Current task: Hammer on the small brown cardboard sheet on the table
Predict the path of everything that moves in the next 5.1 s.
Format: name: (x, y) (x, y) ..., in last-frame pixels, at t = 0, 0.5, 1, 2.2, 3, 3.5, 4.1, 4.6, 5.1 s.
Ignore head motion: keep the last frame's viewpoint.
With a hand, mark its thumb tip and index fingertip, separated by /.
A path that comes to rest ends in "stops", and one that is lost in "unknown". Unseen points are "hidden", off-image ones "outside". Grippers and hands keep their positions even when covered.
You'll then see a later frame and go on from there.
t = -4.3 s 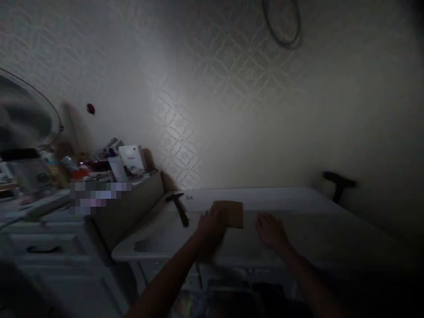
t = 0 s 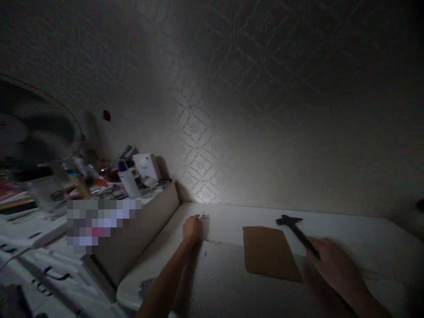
hammer with wooden handle: (301, 237) (313, 249) (313, 249) (313, 249) (309, 245) (306, 239) (301, 229) (276, 221) (263, 235)
small brown cardboard sheet: (269, 253) (270, 255) (270, 254) (271, 251) (268, 250) (257, 230) (253, 225) (253, 226) (257, 226)
left hand: (198, 222)/(199, 217) (202, 219)/(203, 220) (218, 216)/(219, 217) (250, 241)/(248, 246) (258, 272)/(252, 234) (248, 243)/(241, 227) (250, 234)/(253, 227) (270, 261)/(257, 233) (267, 262)/(262, 235)
right hand: (308, 248)/(302, 245) (279, 242)/(274, 235) (279, 240)/(273, 235) (278, 238)/(272, 234) (306, 243)/(304, 227) unknown

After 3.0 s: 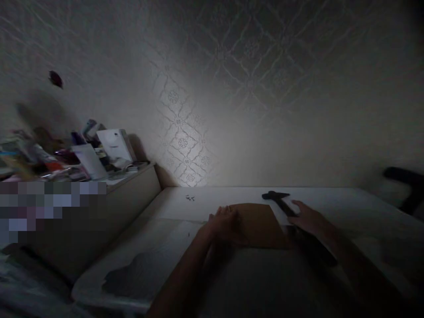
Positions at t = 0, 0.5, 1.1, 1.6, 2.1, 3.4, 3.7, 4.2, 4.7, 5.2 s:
hammer with wooden handle: (293, 217) (291, 210) (289, 196) (263, 192) (249, 210) stops
small brown cardboard sheet: (254, 225) (243, 207) (239, 202) (239, 203) (243, 202) stops
left hand: (245, 248)/(239, 213) (234, 221)/(227, 207) (236, 211)/(239, 205) (256, 236)/(243, 211) (254, 236)/(249, 212) stops

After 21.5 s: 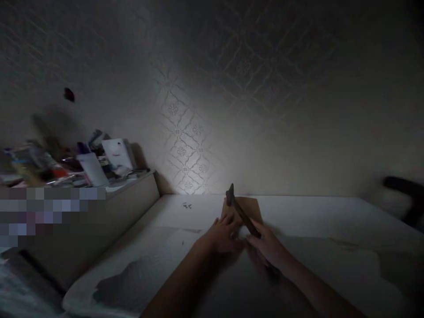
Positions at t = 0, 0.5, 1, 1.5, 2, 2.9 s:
hammer with wooden handle: (246, 221) (246, 221) (246, 221) (247, 221) (246, 221) (256, 218)
right hand: (245, 237)/(240, 220) (245, 237)/(239, 220) (245, 236)/(238, 220) (245, 237)/(239, 220) (245, 237)/(239, 219) (251, 229)/(246, 221)

